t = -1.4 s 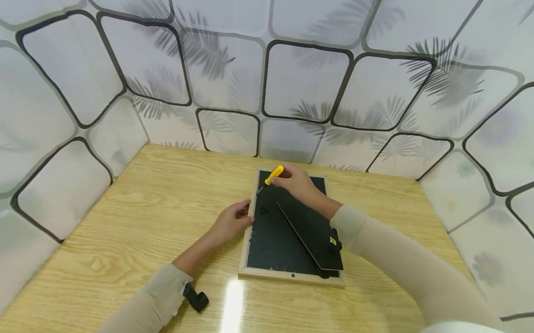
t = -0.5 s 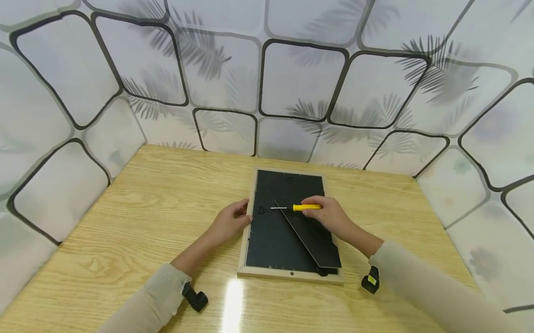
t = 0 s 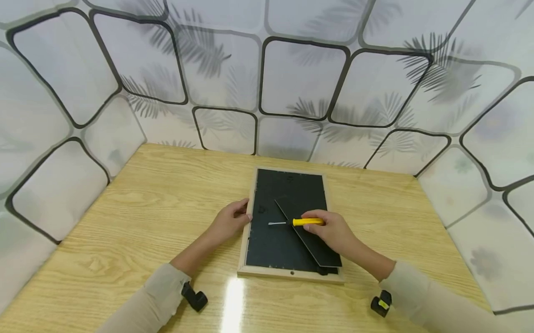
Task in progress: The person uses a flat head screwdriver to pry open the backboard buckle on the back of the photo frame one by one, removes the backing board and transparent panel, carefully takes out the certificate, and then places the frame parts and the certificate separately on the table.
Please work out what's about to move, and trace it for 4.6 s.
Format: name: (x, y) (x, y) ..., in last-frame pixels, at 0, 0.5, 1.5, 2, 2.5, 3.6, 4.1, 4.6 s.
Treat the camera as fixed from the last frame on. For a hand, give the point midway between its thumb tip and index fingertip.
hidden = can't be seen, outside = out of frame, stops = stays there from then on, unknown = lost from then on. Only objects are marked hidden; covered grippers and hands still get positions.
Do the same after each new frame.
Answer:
yellow-handled screwdriver: (297, 222) (281, 236) (279, 236) (277, 235) (277, 233) (251, 220) (266, 220) (284, 218)
right hand: (303, 223) (287, 236) (286, 236) (284, 236) (281, 232) (251, 220) (268, 218) (288, 214)

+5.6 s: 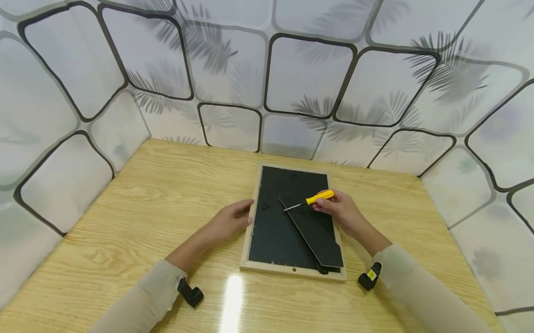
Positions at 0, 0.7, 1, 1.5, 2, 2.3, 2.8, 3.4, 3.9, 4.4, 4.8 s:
yellow-handled screwdriver: (310, 201) (312, 225) (326, 208) (332, 197) (335, 208) (330, 220) (341, 202) (339, 203) (342, 217) stops
left hand: (253, 208) (259, 197) (248, 208) (236, 224) (235, 208) (235, 195) (232, 199) (238, 205) (237, 194) (238, 195) (239, 198)
right hand: (316, 198) (320, 221) (332, 206) (339, 194) (342, 205) (338, 218) (347, 201) (346, 200) (348, 215) stops

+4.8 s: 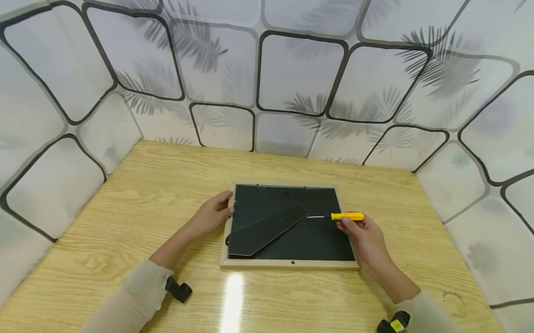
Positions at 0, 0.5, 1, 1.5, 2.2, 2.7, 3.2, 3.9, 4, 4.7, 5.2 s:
yellow-handled screwdriver: (335, 216) (293, 203) (267, 200) (261, 203) (261, 204) (260, 204) (256, 197) (242, 186) (241, 185) (239, 185) (253, 194)
right hand: (341, 214) (300, 201) (273, 199) (269, 202) (267, 205) (266, 205) (260, 196) (241, 185) (238, 184) (236, 185) (257, 191)

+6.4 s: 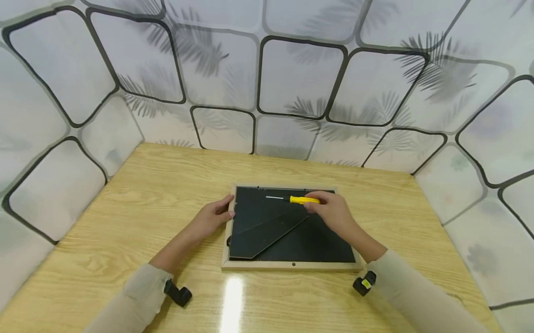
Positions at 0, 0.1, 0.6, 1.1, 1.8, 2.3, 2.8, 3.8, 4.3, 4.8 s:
yellow-handled screwdriver: (294, 199) (308, 200) (383, 211) (425, 230) (416, 238) stops
right hand: (305, 201) (318, 202) (392, 215) (435, 236) (422, 247) (417, 249) unknown

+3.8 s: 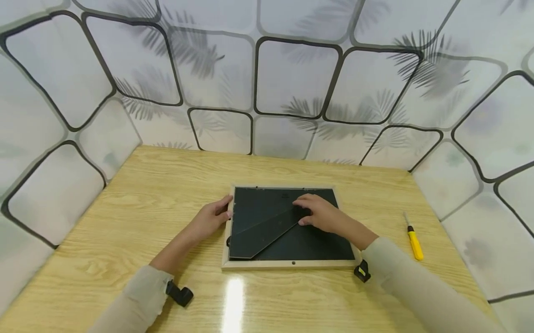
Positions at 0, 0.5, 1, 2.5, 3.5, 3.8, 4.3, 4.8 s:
black backing board with stand: (289, 224) (289, 223) (289, 222) (308, 223) (305, 223) (312, 222) (341, 214) (381, 202)
right hand: (296, 213) (294, 213) (295, 212) (350, 206) (352, 215) (358, 213) (391, 214) (427, 226)

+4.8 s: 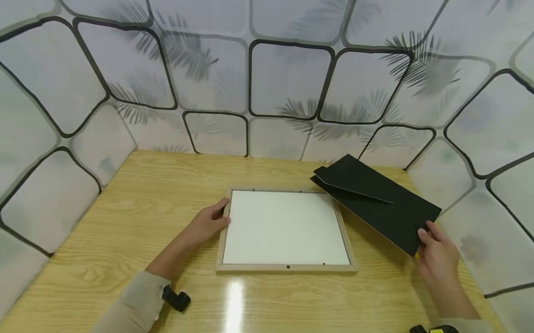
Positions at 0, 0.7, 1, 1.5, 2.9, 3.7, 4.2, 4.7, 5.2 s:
wooden photo frame: (284, 228) (281, 229) (280, 229) (273, 228) (269, 229) (268, 235) (268, 238) stops
black backing board with stand: (376, 201) (380, 204) (375, 206) (365, 208) (362, 211) stops
right hand: (422, 223) (417, 231) (397, 240) (379, 245) (377, 245) (323, 236) (279, 239) (275, 248) (273, 248)

